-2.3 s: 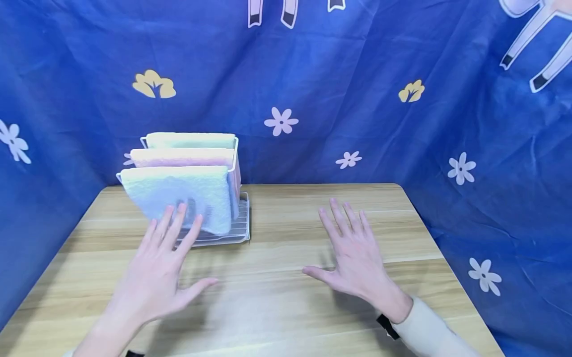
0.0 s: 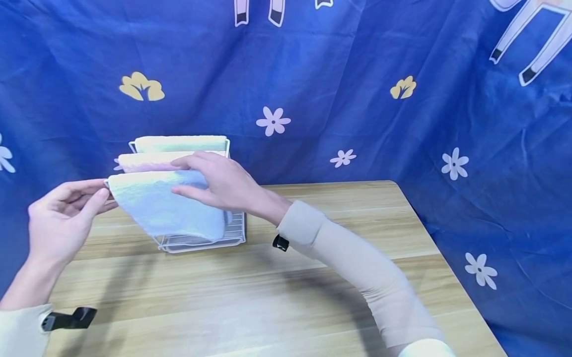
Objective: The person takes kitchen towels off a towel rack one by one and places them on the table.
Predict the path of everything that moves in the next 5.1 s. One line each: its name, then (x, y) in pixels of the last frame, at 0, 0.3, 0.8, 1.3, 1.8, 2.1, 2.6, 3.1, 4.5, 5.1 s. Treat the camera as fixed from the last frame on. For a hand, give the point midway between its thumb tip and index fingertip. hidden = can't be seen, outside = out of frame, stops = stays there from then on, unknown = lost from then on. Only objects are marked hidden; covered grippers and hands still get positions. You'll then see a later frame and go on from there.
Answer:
light blue towel: (172, 203) (171, 203) (171, 203) (173, 200) (172, 195) (171, 192) (170, 185) (176, 179) (233, 179) (287, 188)
right hand: (156, 179) (154, 181) (155, 178) (155, 175) (157, 168) (157, 162) (165, 154) (175, 146) (236, 141) (285, 157)

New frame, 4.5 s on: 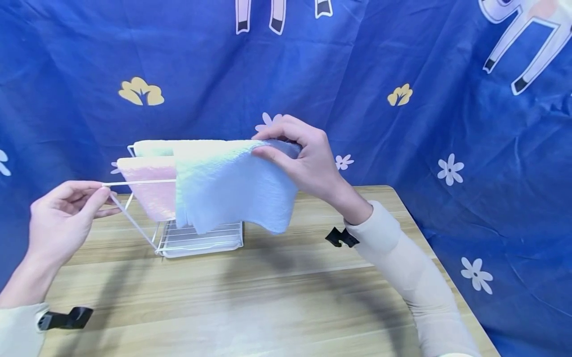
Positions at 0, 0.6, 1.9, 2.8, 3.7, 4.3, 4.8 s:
light blue towel: (236, 185) (295, 195) (376, 223) (388, 238) (380, 225) stops
right hand: (239, 147) (287, 163) (367, 199) (379, 215) (367, 197) (361, 195) (360, 192)

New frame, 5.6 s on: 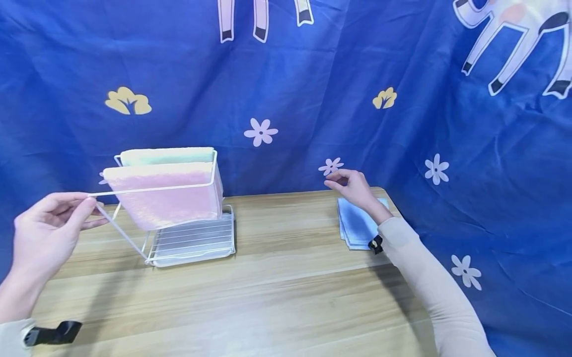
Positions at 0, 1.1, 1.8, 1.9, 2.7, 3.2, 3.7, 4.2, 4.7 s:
right hand: (311, 181) (224, 170) (181, 155) (176, 154) (157, 164) (154, 173) (154, 173) (154, 172) (152, 166)

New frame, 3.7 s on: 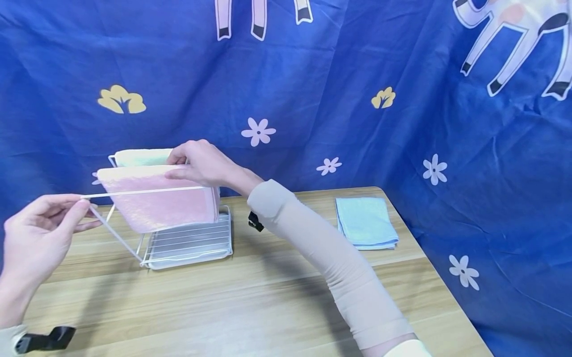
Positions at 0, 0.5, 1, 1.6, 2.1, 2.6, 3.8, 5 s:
pink towel: (163, 196) (163, 196) (163, 193) (156, 178) (153, 167) (157, 151) (202, 135) (286, 168)
right hand: (150, 173) (149, 172) (147, 167) (150, 148) (155, 135) (170, 121) (222, 95) (283, 137)

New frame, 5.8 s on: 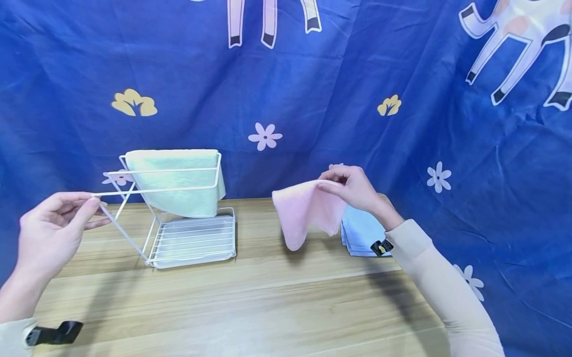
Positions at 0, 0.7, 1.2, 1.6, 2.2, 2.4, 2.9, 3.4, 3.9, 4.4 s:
pink towel: (308, 210) (316, 234) (316, 249) (312, 241) (310, 233) (306, 233) (298, 234) (299, 232) (290, 235) (291, 232)
right hand: (303, 185) (312, 212) (312, 224) (307, 218) (302, 207) (298, 207) (287, 208) (287, 207) (278, 210) (280, 209)

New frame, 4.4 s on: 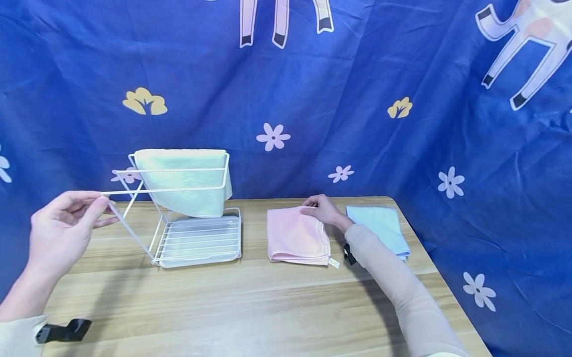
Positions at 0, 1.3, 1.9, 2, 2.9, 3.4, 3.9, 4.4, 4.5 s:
right hand: (286, 210) (266, 170) (230, 150) (223, 147) (183, 148) (176, 153) (177, 157) (178, 151) (179, 150)

